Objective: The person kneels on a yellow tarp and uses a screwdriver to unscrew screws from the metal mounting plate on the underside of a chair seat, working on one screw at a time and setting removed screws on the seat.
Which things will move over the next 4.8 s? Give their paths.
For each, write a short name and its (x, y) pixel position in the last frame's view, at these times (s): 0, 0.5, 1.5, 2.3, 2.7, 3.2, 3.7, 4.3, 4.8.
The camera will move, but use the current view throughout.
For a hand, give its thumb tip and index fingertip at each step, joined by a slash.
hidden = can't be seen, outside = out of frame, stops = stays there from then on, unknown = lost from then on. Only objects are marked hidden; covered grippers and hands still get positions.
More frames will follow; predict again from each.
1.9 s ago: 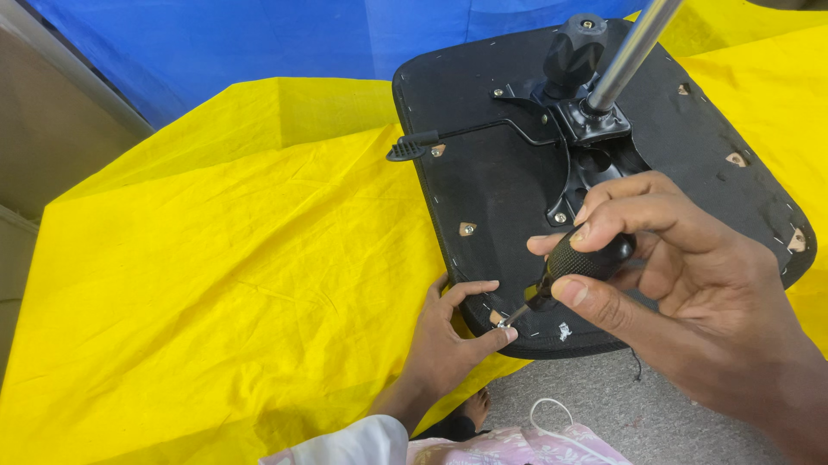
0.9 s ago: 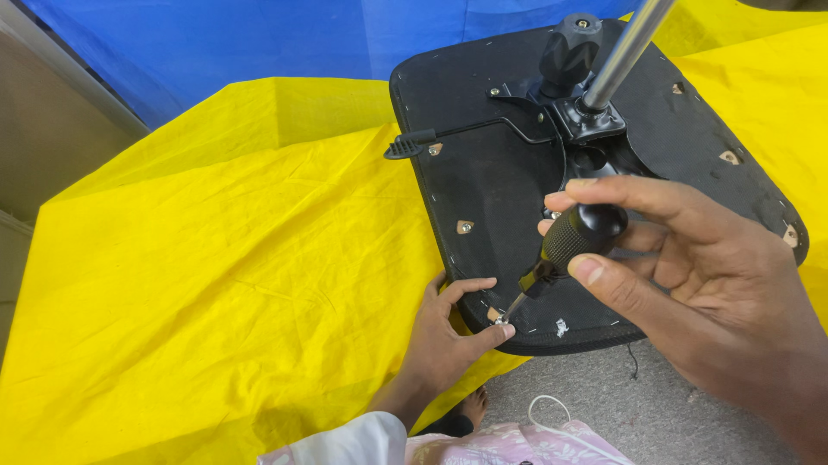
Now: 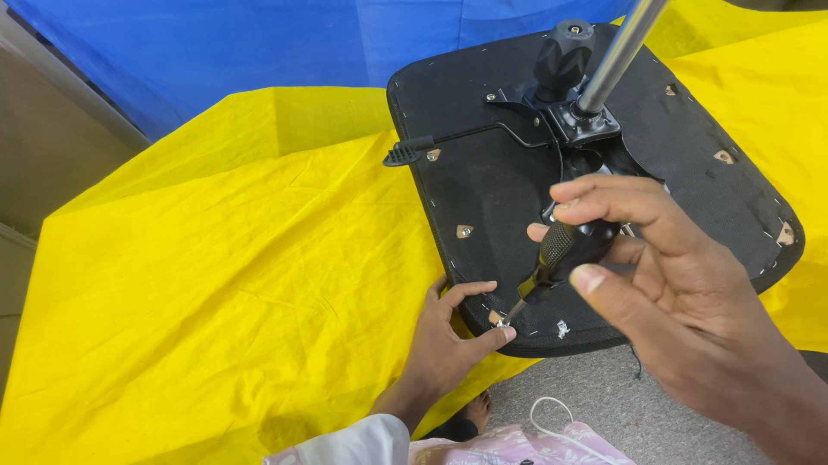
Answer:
black-handled screwdriver: (559, 257) (552, 258) (567, 263) (559, 257) (567, 257) (567, 242) (550, 263) (550, 263) (566, 258)
right hand: (587, 282)/(565, 218) (574, 293)/(561, 221) (575, 287)/(585, 244) (575, 288)/(568, 215) (571, 286)/(577, 216) (579, 282)/(591, 203) (572, 291)/(561, 224) (544, 305)/(576, 233) (571, 285)/(582, 226)

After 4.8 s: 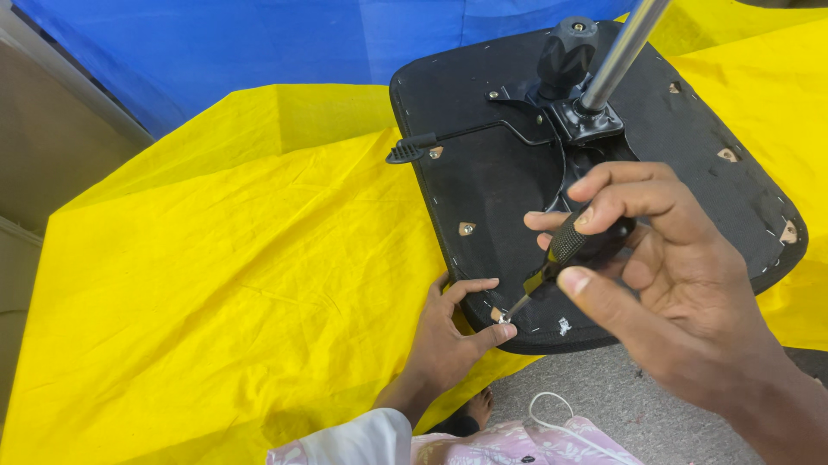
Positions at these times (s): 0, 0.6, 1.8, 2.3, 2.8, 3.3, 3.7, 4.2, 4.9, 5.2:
black-handled screwdriver: (567, 253) (566, 252) (557, 263) (569, 270) (555, 263) (577, 271) (560, 261) (556, 259) (542, 264) (547, 263)
right hand: (572, 280)/(583, 221) (578, 283)/(590, 218) (572, 304)/(583, 232) (591, 301)/(586, 239) (573, 289)/(558, 227) (576, 283)/(593, 248) (571, 285)/(567, 221) (575, 288)/(568, 236) (561, 290)/(543, 218) (581, 288)/(555, 226)

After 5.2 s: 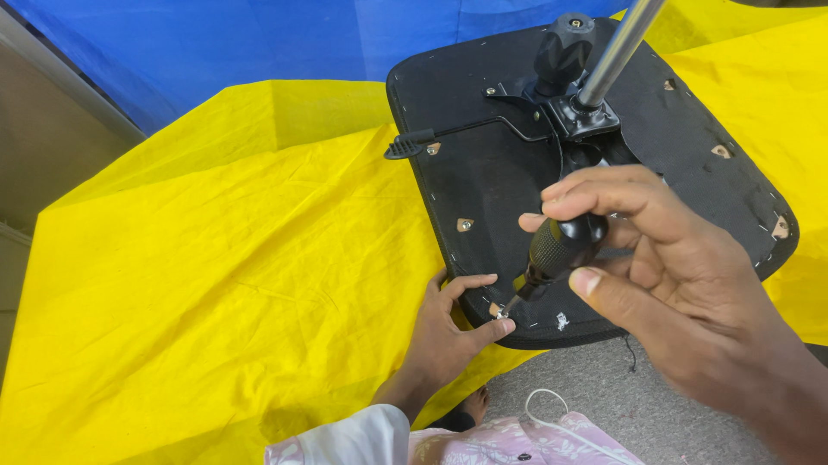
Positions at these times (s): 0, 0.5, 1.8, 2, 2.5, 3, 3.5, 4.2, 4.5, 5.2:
black-handled screwdriver: (551, 257) (551, 259) (549, 257) (553, 262) (559, 249) (555, 259) (552, 260) (547, 254) (553, 254) (574, 227)
right hand: (585, 282)/(560, 220) (574, 290)/(559, 220) (571, 286)/(556, 225) (562, 296)/(564, 245) (591, 279)/(574, 218) (571, 289)/(554, 227) (568, 285)/(553, 229) (573, 281)/(555, 209) (554, 282)/(555, 239) (605, 223)/(590, 157)

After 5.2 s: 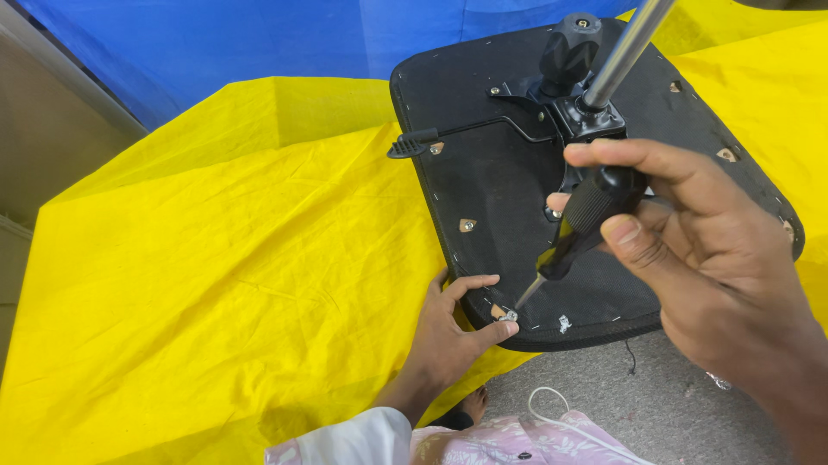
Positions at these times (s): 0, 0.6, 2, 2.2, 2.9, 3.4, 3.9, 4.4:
black-handled screwdriver: (578, 227) (552, 211) (544, 215) stops
silver screw: (510, 316) (510, 316) (512, 316) (512, 316) (510, 309) (518, 304) (527, 278) (574, 251)
left hand: (514, 331)/(498, 282) (518, 331)/(502, 316) (520, 355)/(501, 276) (523, 357)/(499, 279) (523, 358)/(498, 278) (522, 358)/(498, 279) (517, 360)/(498, 284) (488, 297)/(489, 287)
right hand: (610, 224)/(595, 157) (532, 176)/(555, 129) (517, 348)/(523, 300) (517, 332)/(519, 299) (512, 322)/(513, 301) (514, 313)/(513, 301) (520, 291)/(520, 260) (575, 263)/(577, 249)

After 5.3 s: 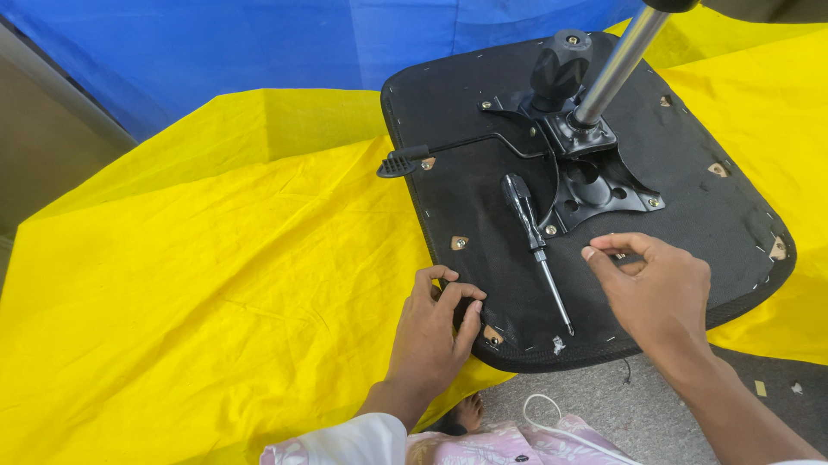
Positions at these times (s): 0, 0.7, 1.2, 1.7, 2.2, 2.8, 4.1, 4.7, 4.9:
black-handled screwdriver: (532, 235) (532, 235) (527, 224) (522, 167) (482, 104) (459, 124) (451, 139) (436, 134) (428, 129)
left hand: (479, 312)/(477, 298) (472, 241)/(454, 237) (467, 241)/(450, 241) (466, 239)/(451, 236) (471, 259)/(457, 227) (478, 263)/(465, 230) (481, 260)/(467, 227) (483, 259)/(470, 226) (482, 270)/(470, 237)
right hand: (588, 256)/(598, 251) (515, 240)/(535, 206) (506, 230)/(529, 193) (520, 191)/(539, 111) (512, 165)/(557, 69) (496, 192)/(528, 103) (498, 191)/(536, 130) (498, 184)/(539, 127) (488, 179)/(525, 122)

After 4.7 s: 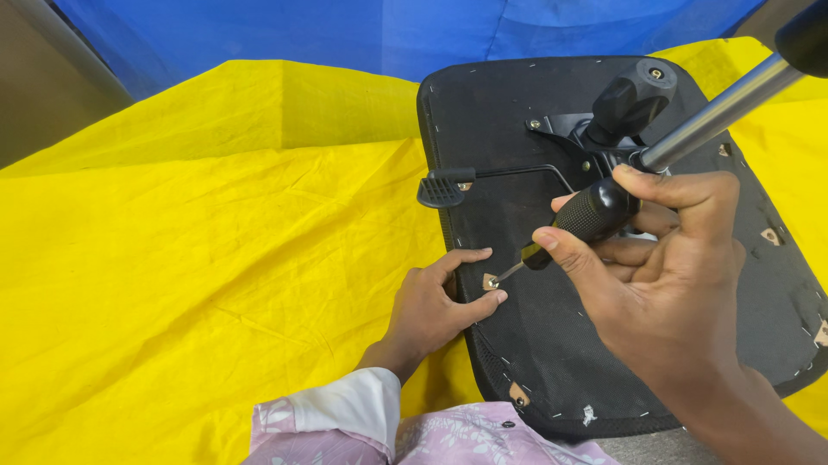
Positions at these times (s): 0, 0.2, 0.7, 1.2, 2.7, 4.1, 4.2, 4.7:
right hand: (558, 237)/(632, 180) (544, 226)/(612, 169) (545, 238)/(611, 184) (551, 261)/(610, 195) (572, 238)/(585, 162) (588, 243)/(595, 163) (590, 243)/(585, 174) (572, 251)/(586, 190)

